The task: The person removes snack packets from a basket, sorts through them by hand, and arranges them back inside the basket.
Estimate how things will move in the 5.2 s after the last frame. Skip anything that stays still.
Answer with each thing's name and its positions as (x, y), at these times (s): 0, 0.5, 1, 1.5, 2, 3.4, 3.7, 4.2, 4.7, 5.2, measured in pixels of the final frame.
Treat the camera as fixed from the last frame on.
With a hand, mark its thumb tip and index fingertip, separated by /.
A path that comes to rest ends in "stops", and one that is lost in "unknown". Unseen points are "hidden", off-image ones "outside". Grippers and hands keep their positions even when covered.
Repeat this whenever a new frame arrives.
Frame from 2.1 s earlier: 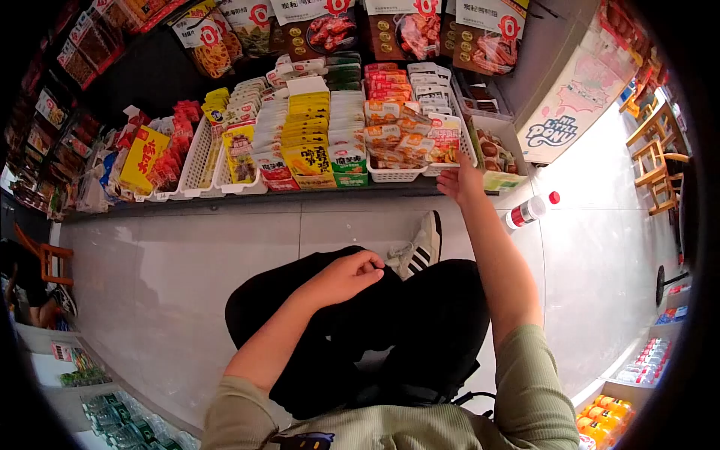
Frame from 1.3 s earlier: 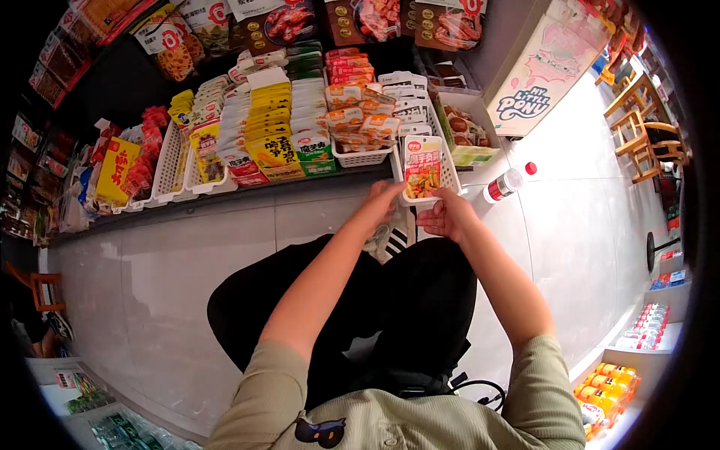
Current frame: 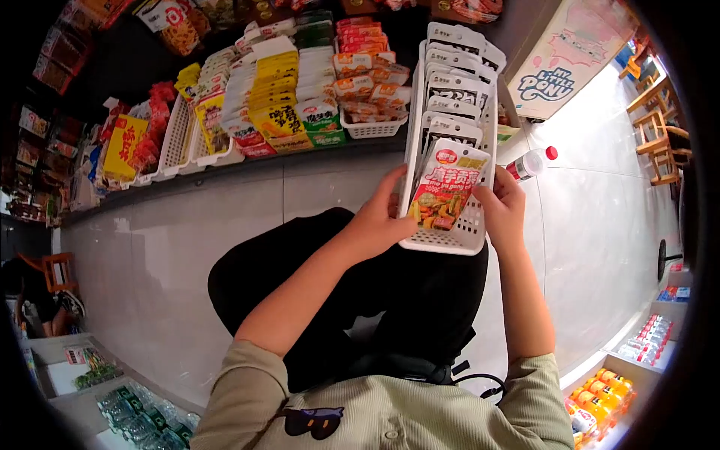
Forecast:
white plastic basket of snack packets: (450, 152) (359, 245) (345, 237) (346, 229) (327, 243) (217, 231) (214, 232) stops
stack of red and white snack packets: (447, 186) (361, 283) (352, 266) (351, 258) (338, 274) (235, 247) (230, 247) (226, 247) (233, 250) (237, 249)
left hand: (409, 224)/(405, 170) (331, 326)/(329, 277) (327, 300)/(332, 266) (325, 288)/(332, 261) (318, 319)/(315, 278) (239, 274)/(219, 256) (239, 267)/(217, 255) (240, 260)/(214, 246) (241, 265)/(226, 252) (235, 259)/(225, 251)
right hand: (477, 188)/(476, 166) (391, 261)/(383, 238) (374, 241)/(372, 230) (372, 233)/(374, 226) (359, 243)/(356, 227) (255, 248)/(239, 227) (237, 235)/(217, 213) (240, 240)/(234, 235) (245, 242)/(236, 238) (246, 237)/(237, 236)

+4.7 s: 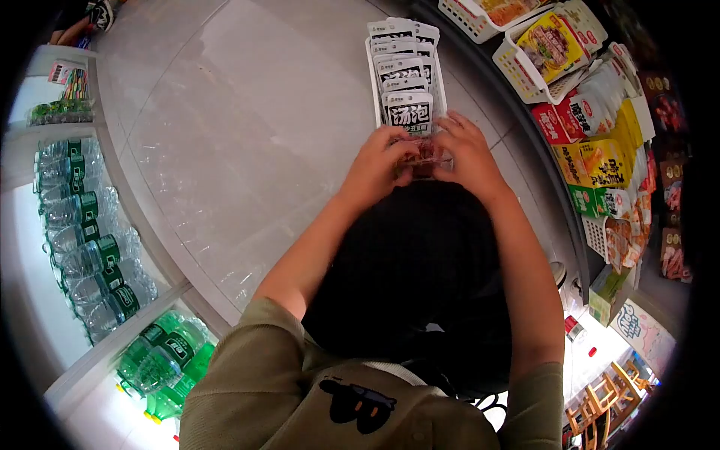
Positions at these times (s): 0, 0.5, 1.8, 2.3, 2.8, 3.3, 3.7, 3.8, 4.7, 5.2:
stack of red and white snack packets: (420, 155) (423, 158) (374, 124) (337, 98) (547, 248) (528, 259) (516, 294) (536, 303) (593, 278) (598, 267)
left hand: (406, 176)/(414, 150) (405, 162)/(411, 145) (360, 126)/(352, 121) (328, 102)/(310, 92) (554, 236)/(564, 210) (539, 253)/(549, 225) (528, 319)/(545, 281) (548, 340)/(572, 302) (587, 283)/(583, 268) (470, 162)/(451, 154)
right hand: (441, 166)/(442, 152) (446, 160)/(440, 147) (442, 169)/(445, 160) (516, 237)/(511, 229) (523, 289)/(516, 267) (514, 346)/(523, 342) (532, 366)/(532, 353) (526, 385)/(532, 370) (587, 295)/(585, 295) (586, 305)/(573, 297)

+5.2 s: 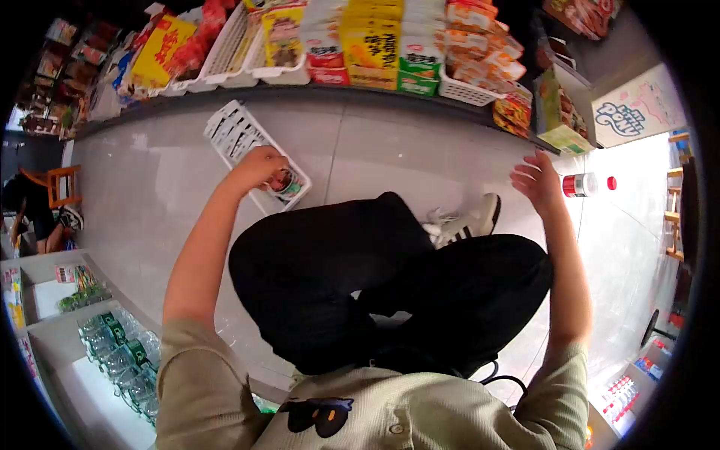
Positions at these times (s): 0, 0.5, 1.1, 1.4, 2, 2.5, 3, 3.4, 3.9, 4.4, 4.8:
white plastic basket of snack packets: (257, 157) (260, 159) (243, 155) (225, 167) (289, 159) (416, 215) (426, 184) (430, 180) stops
small stack of white, black and green tofu snack packets: (279, 178) (275, 171) (256, 166) (232, 175) (300, 176) (408, 236) (417, 205) (422, 201) (424, 200) (426, 203) (435, 218)
left hand: (286, 160)/(281, 166) (263, 188)/(260, 180) (237, 188)/(235, 174) (219, 204)/(218, 188) (259, 207)/(258, 171) (378, 240)/(387, 214) (393, 208)/(394, 186) (401, 200)/(401, 182) (405, 201)/(394, 185) (414, 182)/(413, 152) (426, 211)/(426, 199)
right hand: (538, 151)/(524, 159) (389, 188)/(389, 191) (407, 189)/(408, 192) (414, 191)/(413, 191) (448, 181)/(440, 187) (452, 213)/(451, 220) (454, 187)/(453, 190) (456, 177)/(461, 185) (459, 177)/(461, 180) (454, 181)/(450, 155) (460, 175)/(449, 162)

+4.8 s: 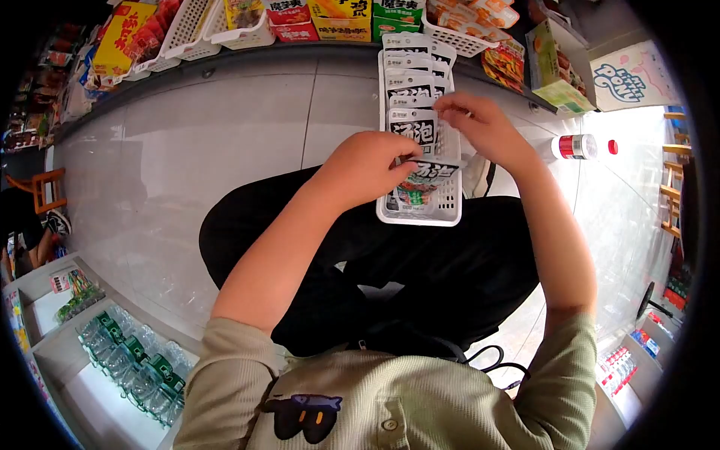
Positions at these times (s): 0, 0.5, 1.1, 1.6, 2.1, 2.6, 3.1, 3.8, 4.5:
small stack of white, black and green tofu snack packets: (423, 178) (420, 180) (424, 174) (444, 101) (483, 87) (472, 92) (461, 88) (490, 83) (541, 83)
left hand: (412, 170)/(412, 156) (401, 165)/(403, 150) (409, 166)/(405, 137) (418, 57)/(405, 55) (472, 63)/(471, 71) (447, 71)/(460, 84) (429, 72)/(438, 73) (511, 95)/(481, 63) (532, 101)/(522, 85)
right hand: (450, 128)/(437, 114) (446, 128)/(438, 110) (442, 172)/(437, 155) (476, 150)/(467, 133) (498, 126)/(493, 115) (478, 154)/(471, 146) (471, 160)/(465, 146) (511, 111)/(493, 106) (561, 108)/(549, 106)

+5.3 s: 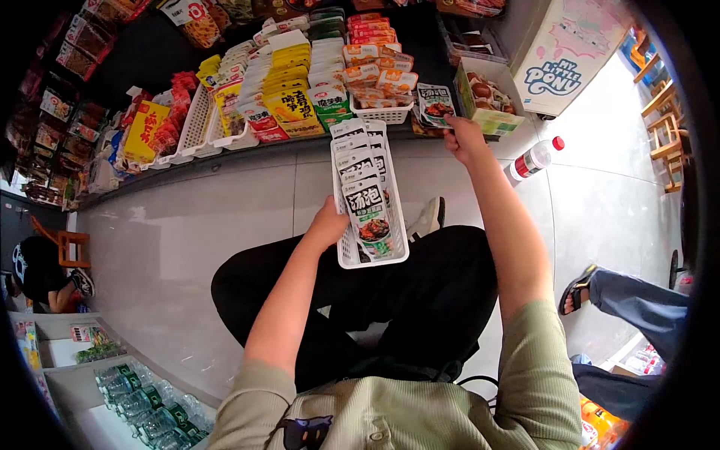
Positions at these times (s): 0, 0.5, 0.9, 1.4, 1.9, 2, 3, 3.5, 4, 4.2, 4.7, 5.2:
white plastic basket of snack packets: (367, 197) (314, 268) (279, 337) (265, 279) (223, 219) (209, 217) (330, 252) (326, 256) (356, 245) (397, 230) (380, 211) (291, 202)
left hand: (351, 211)/(344, 197) (285, 284)/(281, 248) (243, 333)/(237, 285) (234, 274)/(233, 234) (221, 238)/(226, 203) (216, 234)/(223, 201) (314, 227)/(328, 218) (312, 237)/(331, 222) (319, 232)/(337, 213) (344, 217)/(362, 193) (331, 200)/(344, 174) (281, 210)/(293, 182)
right hand: (444, 115)/(445, 121) (486, 173)/(481, 170) (496, 244)/(491, 244) (506, 238)/(500, 238) (436, 207)/(436, 201) (356, 215)/(365, 194) (369, 265)/(366, 217) (362, 271)/(359, 225) unknown

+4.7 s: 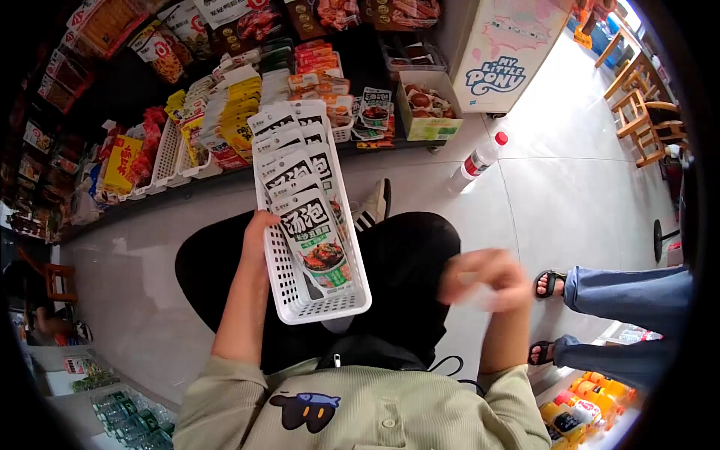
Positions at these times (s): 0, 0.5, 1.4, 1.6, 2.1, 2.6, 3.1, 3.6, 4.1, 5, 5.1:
white plastic basket of snack packets: (307, 219) (267, 224) (297, 186) (300, 199) (299, 204) (309, 224) (308, 219) (308, 213) (312, 212) (299, 196) (298, 196)
left hand: (275, 215)/(288, 192) (238, 227)/(250, 203) (275, 192)/(276, 171) (278, 207)/(281, 189) (276, 209)/(279, 188) (288, 226)/(293, 206) (284, 217)/(289, 201) (285, 207)/(289, 191) (285, 206)/(290, 192) (275, 195)/(267, 173) (275, 196)/(268, 173)

